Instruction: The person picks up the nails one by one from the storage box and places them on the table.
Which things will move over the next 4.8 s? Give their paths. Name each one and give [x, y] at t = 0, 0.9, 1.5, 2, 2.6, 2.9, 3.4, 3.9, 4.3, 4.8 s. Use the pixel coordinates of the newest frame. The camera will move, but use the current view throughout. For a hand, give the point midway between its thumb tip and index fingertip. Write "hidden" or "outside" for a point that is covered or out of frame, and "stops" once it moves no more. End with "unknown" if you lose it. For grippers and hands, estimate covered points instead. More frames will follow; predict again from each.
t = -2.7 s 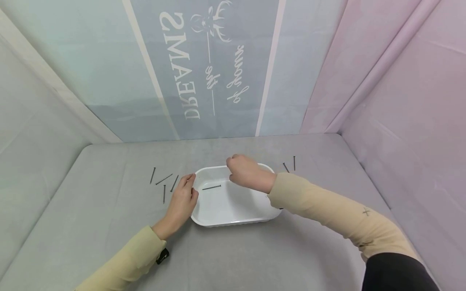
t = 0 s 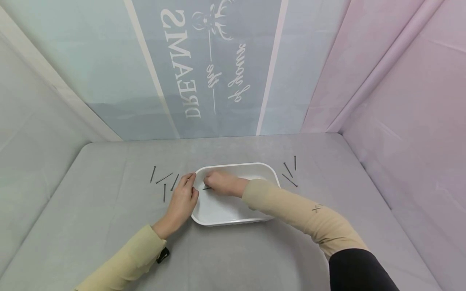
long dark nail: [208, 188] [210, 187] [215, 185] [220, 184] [226, 182] [229, 181] [236, 178] [243, 175] [249, 173] [256, 171]
right hand: [212, 189] [217, 189] [220, 186] [226, 185] [232, 183] [235, 182] [241, 179] [248, 176] [254, 174] [262, 174]

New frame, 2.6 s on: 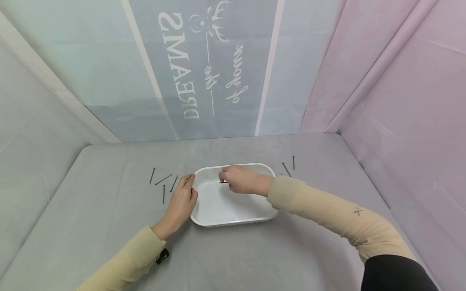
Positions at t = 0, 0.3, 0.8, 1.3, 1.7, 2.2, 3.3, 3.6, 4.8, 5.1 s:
long dark nail: [224, 183] [227, 181] [234, 178] [242, 175] [247, 173] [255, 172] [275, 167] [280, 165] [299, 174] [301, 176]
right hand: [231, 183] [234, 182] [240, 179] [247, 176] [252, 174] [260, 174] [278, 168] [284, 167] [302, 172] [305, 174]

